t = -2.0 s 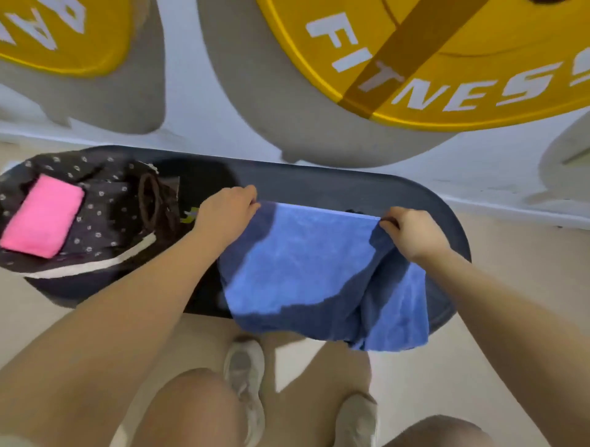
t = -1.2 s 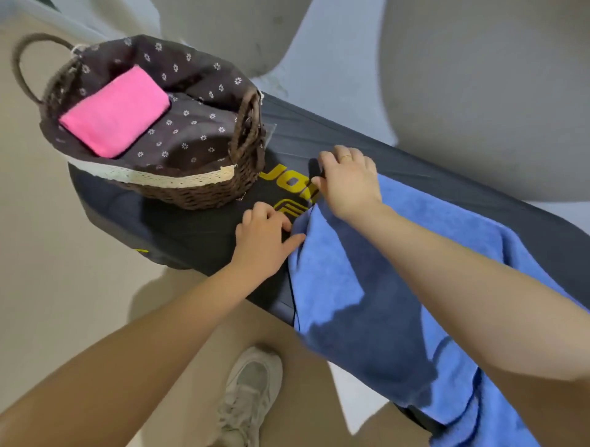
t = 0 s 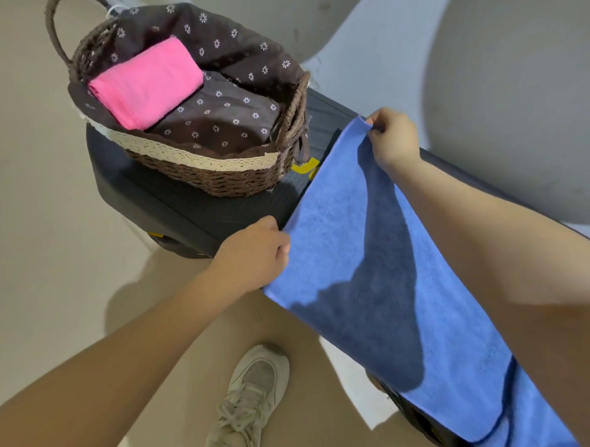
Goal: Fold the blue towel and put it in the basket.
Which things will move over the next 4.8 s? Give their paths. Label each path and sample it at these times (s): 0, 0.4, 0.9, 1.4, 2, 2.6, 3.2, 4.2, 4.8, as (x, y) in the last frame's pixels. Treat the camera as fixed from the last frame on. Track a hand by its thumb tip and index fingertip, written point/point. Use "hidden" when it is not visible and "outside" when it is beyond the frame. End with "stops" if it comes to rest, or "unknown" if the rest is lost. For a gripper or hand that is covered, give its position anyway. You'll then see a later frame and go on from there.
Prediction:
blue towel: (406, 300) (424, 310) (403, 286) (423, 295) (434, 299) (455, 315) (485, 324) (528, 356) (509, 341)
left hand: (280, 243)/(278, 253) (263, 240)/(249, 242) (528, 301)/(548, 294) (547, 288)/(569, 275) (580, 297)/(566, 244) (558, 278)/(558, 235) outside outside outside
right hand: (384, 131)/(368, 126) (393, 176)/(396, 154) outside outside outside outside outside outside outside

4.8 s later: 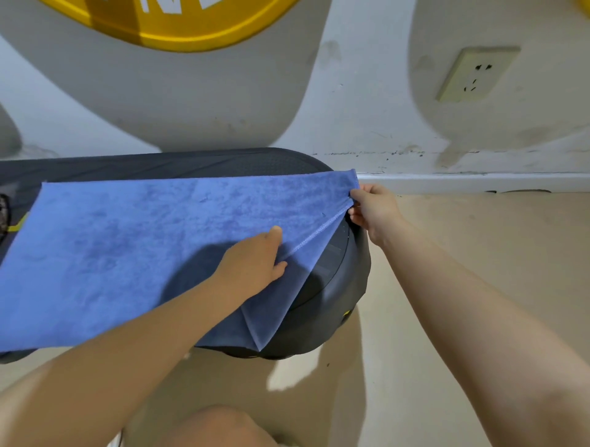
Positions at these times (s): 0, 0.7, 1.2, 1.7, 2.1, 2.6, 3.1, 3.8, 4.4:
blue towel: (166, 253) (140, 259) (82, 282) (109, 273) (109, 276) (115, 275) (128, 265) (158, 234) (130, 226)
left hand: (284, 253)/(273, 248) (243, 244)/(220, 249) (17, 259)/outside (25, 281)/(18, 294) (34, 256)/(9, 275) (27, 257)/(26, 269) (59, 213)/(71, 200) (83, 142)/(86, 138) (56, 252)/(46, 260)
right hand: (354, 196)/(356, 196) (299, 142)/(297, 150) (62, 155)/(53, 163) (84, 176)/(90, 176) (79, 176)/(88, 175) (69, 167)/(84, 167) (128, 171)/(144, 172) (220, 138)/(223, 132) (197, 213)/(208, 197)

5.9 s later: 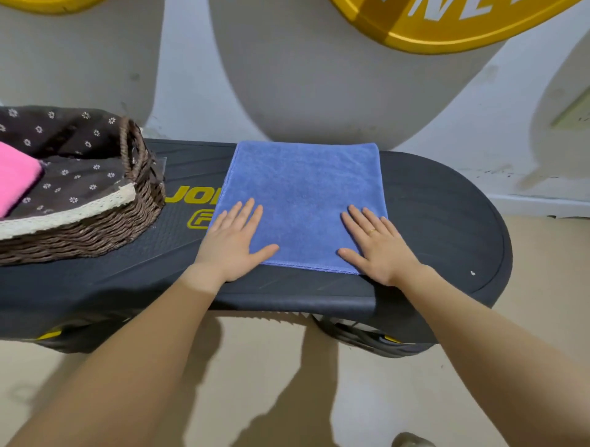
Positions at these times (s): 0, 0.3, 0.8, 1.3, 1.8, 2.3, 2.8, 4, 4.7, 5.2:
blue towel: (302, 205) (302, 205) (302, 202) (307, 195) (328, 256) (332, 235) (333, 234) (330, 230) (355, 232) (326, 227)
left hand: (277, 246)/(260, 204) (255, 231)/(244, 196) (340, 259)/(331, 239) (215, 234)/(233, 222) (232, 263)/(230, 267) (263, 178)/(256, 192) (266, 180)/(257, 174) (346, 237)/(333, 195) (386, 256)/(383, 218) (302, 189)/(320, 195)
right hand: (336, 251)/(343, 211) (380, 248)/(386, 223) (383, 244)/(392, 232) (385, 235)/(381, 238) (424, 269)/(430, 286) (422, 211)/(418, 227) (416, 205)/(424, 217) (404, 239)/(423, 220) (437, 216)/(431, 210) (306, 205)/(308, 212)

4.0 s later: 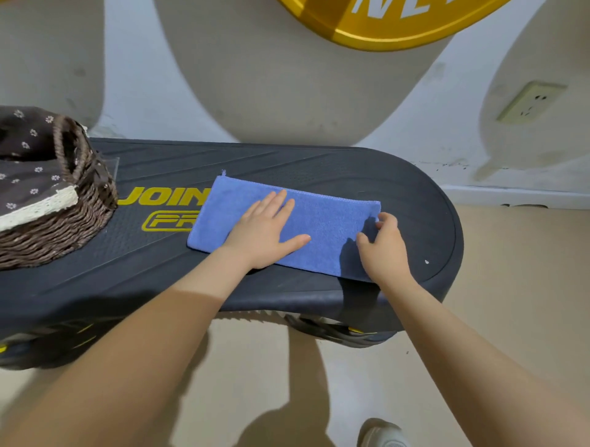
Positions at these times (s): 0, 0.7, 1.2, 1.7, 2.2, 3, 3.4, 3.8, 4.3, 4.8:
blue towel: (290, 228) (315, 228) (283, 224) (279, 227) (271, 227) (274, 228) (276, 226) (246, 220) (242, 222) (241, 226)
left hand: (305, 233)/(292, 192) (345, 250)/(342, 213) (258, 187)/(276, 193) (266, 211)/(263, 200) (237, 212)/(239, 189) (288, 246)/(281, 197) (287, 244)/(279, 210) (232, 197)/(246, 196) (242, 220)/(237, 188) (250, 245)/(237, 189)
right hand: (362, 233)/(380, 214) (391, 209)/(385, 204) (261, 203)/(265, 210) (291, 218)/(290, 197) (274, 236)/(297, 195) (296, 246)/(303, 216) (302, 225)/(306, 233) (260, 214)/(261, 210) (232, 217)/(244, 198) (238, 208)/(255, 179)

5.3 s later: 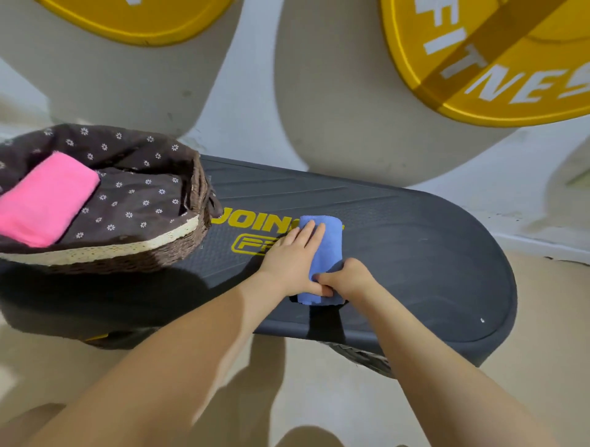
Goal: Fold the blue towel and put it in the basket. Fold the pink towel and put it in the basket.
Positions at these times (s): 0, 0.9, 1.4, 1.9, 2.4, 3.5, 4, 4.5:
blue towel: (320, 258) (52, 169) (65, 193) (75, 195) (74, 196) (77, 180) stops
left hand: (330, 287)/(323, 219) (31, 199)/(2, 183) (43, 215)/(23, 190) (62, 226)/(56, 188) (63, 228)/(53, 200) outside unknown
right hand: (315, 279)/(333, 280) (92, 170)/(83, 120) (92, 174)/(78, 159) (100, 178)/(82, 157) (78, 173)/(75, 156) (13, 85)/(32, 104) unknown

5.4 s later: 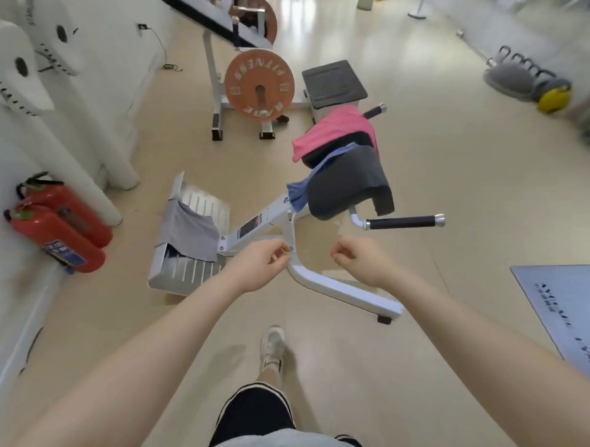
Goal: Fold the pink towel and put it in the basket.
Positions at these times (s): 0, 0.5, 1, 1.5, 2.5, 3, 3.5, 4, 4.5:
pink towel: (334, 131) (334, 131) (334, 125) (338, 120) outside outside outside outside outside
left hand: (289, 253)/(291, 249) (321, 133)/(325, 136) (330, 117)/(332, 117) (318, 111)/(315, 103) outside unknown
right hand: (337, 253)/(335, 257) (361, 136)/(358, 143) (360, 119)/(360, 117) (329, 104)/(324, 104) outside unknown

